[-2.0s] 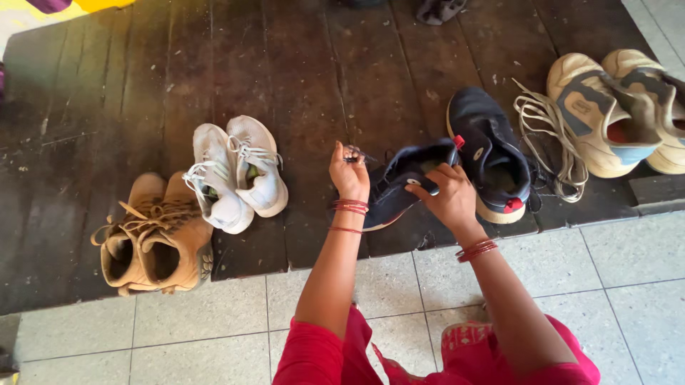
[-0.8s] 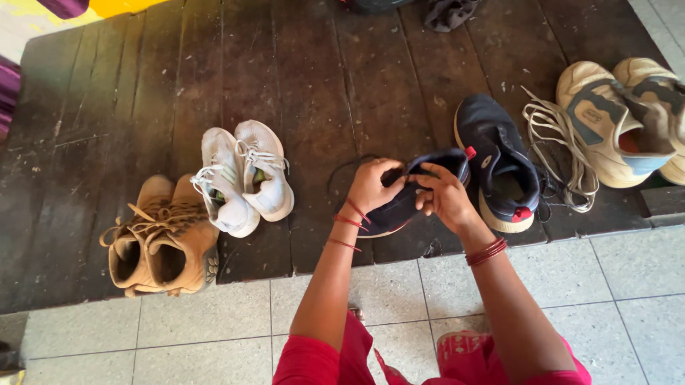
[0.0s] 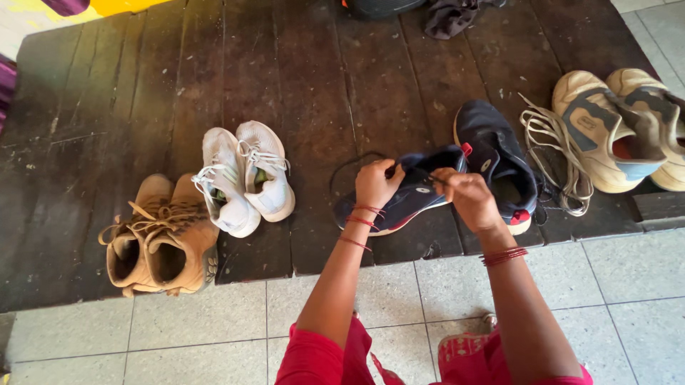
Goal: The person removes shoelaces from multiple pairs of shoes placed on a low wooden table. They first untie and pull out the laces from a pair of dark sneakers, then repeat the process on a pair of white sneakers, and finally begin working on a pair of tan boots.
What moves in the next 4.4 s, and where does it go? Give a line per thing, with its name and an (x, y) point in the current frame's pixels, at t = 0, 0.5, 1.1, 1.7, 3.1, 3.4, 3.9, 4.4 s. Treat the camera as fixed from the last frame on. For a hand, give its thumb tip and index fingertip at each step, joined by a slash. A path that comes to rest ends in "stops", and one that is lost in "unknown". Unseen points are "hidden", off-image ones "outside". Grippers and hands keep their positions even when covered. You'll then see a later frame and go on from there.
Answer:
black shoelace: (412, 175) (419, 177) (418, 177) (368, 167) (386, 182) (385, 183) (384, 183) (384, 177)
left hand: (402, 167)/(395, 167) (401, 175)/(405, 159) (406, 174)/(402, 160) (395, 182)/(388, 183) (400, 174)/(398, 190) (400, 175)/(393, 192) (395, 178)/(389, 201) (396, 170)/(395, 181)
right hand: (454, 175)/(444, 193) (440, 180)/(430, 190) (451, 164)/(438, 170) (417, 185)/(428, 166) (418, 205)/(422, 192) (415, 203)/(423, 191) (417, 202)/(418, 190) (417, 203)/(416, 190)

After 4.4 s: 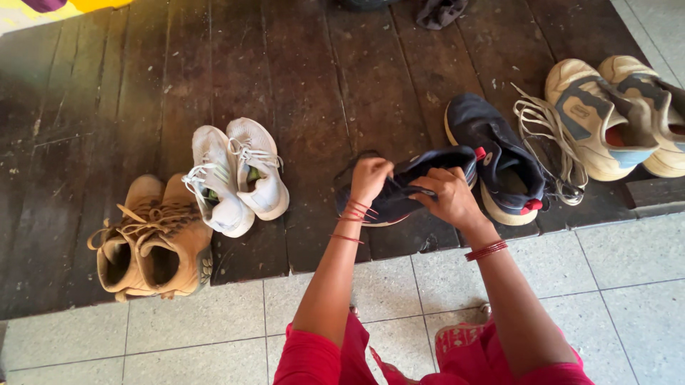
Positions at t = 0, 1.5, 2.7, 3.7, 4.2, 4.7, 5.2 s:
black shoelace: (380, 171) (376, 175) (341, 161) (339, 158) (327, 172) (358, 175) (369, 184)
left hand: (392, 163)/(391, 175) (366, 149)/(380, 160) (289, 144)/(296, 155) (309, 137)/(316, 157) (313, 134)/(292, 131) (380, 192)/(393, 187) (397, 203)/(399, 198)
right hand: (414, 197)/(413, 183) (413, 195)/(416, 183) (410, 199)/(416, 188) (410, 203)/(415, 191) (404, 212)/(401, 186) (430, 202)/(429, 196) (425, 211)/(424, 193)

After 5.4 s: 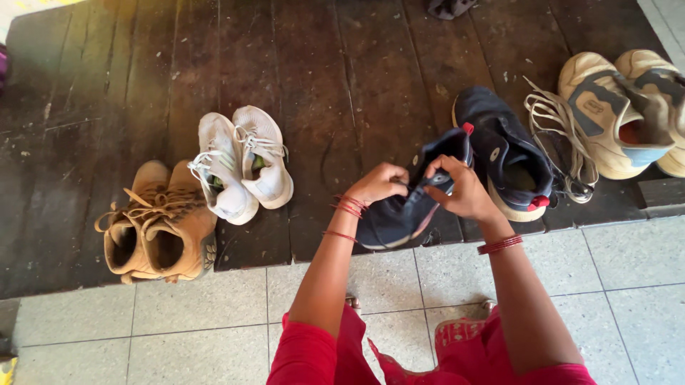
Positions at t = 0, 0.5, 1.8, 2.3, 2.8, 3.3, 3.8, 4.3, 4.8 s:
navy sneaker with red heel tab: (413, 194) (413, 187) (412, 185) (415, 195) (417, 174) (410, 180) (415, 172) (421, 186) (425, 188)
black shoelace: (380, 182) (386, 165) (412, 162) (430, 164) (412, 138) (403, 145) (420, 167) (434, 165) (419, 182)
left hand: (405, 194)/(401, 191) (390, 154)/(388, 155) (410, 188)/(406, 175) (425, 184)/(418, 175) (408, 144)/(410, 151) (386, 125)/(396, 116) (411, 181)/(411, 171) (429, 184)/(423, 181) (423, 174)/(424, 179)
right hand: (426, 190)/(428, 175) (416, 199)/(420, 186) (428, 173)/(423, 173) (462, 143)/(453, 142) (410, 196)/(419, 182) (402, 190)/(408, 185) (451, 154)/(442, 158) (463, 143)/(458, 151) (418, 211)/(437, 186)

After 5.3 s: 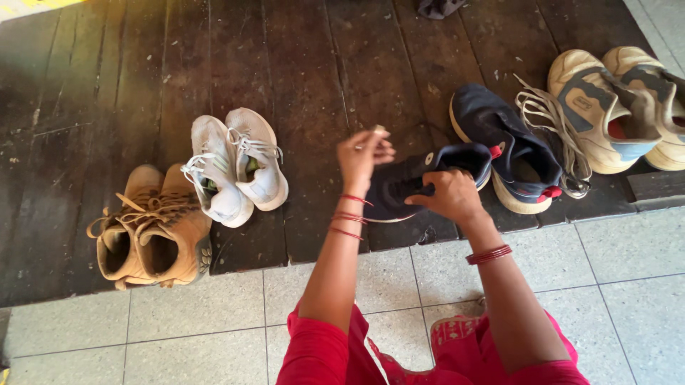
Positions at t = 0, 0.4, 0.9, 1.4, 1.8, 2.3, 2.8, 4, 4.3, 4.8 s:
black shoelace: (387, 155) (388, 138) (408, 153) (436, 157) (475, 147) (400, 173) (397, 160) (337, 159) (369, 168) (370, 165)
left hand: (380, 132)/(386, 135) (395, 173)/(390, 169) (412, 177)/(419, 170) (419, 177)/(424, 148) (398, 181)/(390, 178) (396, 171)/(394, 167) (378, 155)/(382, 154) (266, 136)/(289, 143) (365, 155)/(354, 134) (374, 159)/(371, 156)
right hand: (409, 202)/(427, 186) (413, 204)/(419, 181) (416, 175)/(430, 163) (463, 152)/(472, 143) (543, 134)/(554, 119) (416, 187)/(425, 170) (420, 181)/(431, 151) (420, 189)/(424, 174) (421, 188)/(422, 174) (412, 184)/(421, 170)

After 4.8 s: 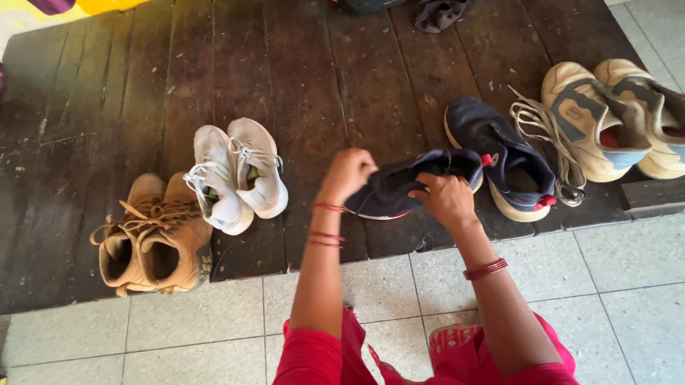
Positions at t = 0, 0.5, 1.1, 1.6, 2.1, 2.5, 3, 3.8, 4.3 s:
black shoelace: (369, 174) (340, 177) (362, 161) (368, 169) (359, 171) (379, 172) (367, 165) (336, 163) (347, 170)
left hand: (373, 168)/(370, 166) (385, 168)/(382, 150) (352, 143)/(344, 158) (379, 154)/(372, 165) (366, 141)/(366, 156) (386, 148)/(375, 164) (366, 142)/(366, 156) (364, 168)/(341, 151) (391, 195)/(382, 186)
right hand: (411, 193)/(419, 180) (412, 194)/(421, 179) (407, 196)/(414, 182) (401, 193)/(400, 161) (398, 185)/(402, 177) (397, 183)/(401, 174) (397, 189)/(401, 180) (400, 185)/(410, 186) (417, 188)/(413, 175)

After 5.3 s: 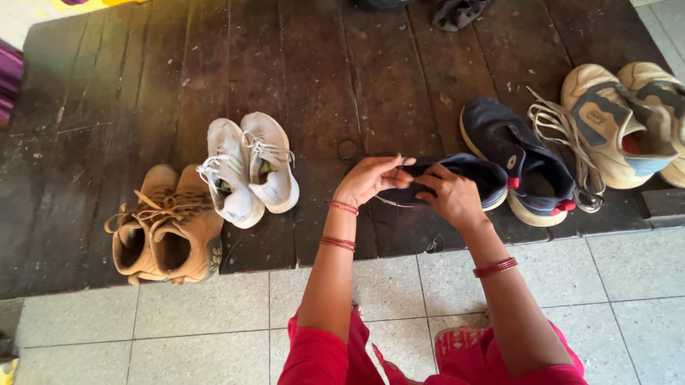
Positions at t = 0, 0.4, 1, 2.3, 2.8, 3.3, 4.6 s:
black shoelace: (383, 178) (405, 162) (404, 183) (402, 182) (479, 213) (407, 213) (406, 218)
left hand: (389, 155)/(405, 162) (402, 143)/(422, 143) (415, 191)/(420, 185) (396, 176)/(395, 162) (414, 188)/(393, 156) (403, 196)/(400, 159) (404, 186)/(405, 174)
right hand: (419, 197)/(417, 181) (399, 198)/(408, 180) (452, 154)/(444, 154) (418, 189)/(415, 184) (508, 182)/(509, 186) (399, 188)/(422, 191) (410, 191)/(413, 187)

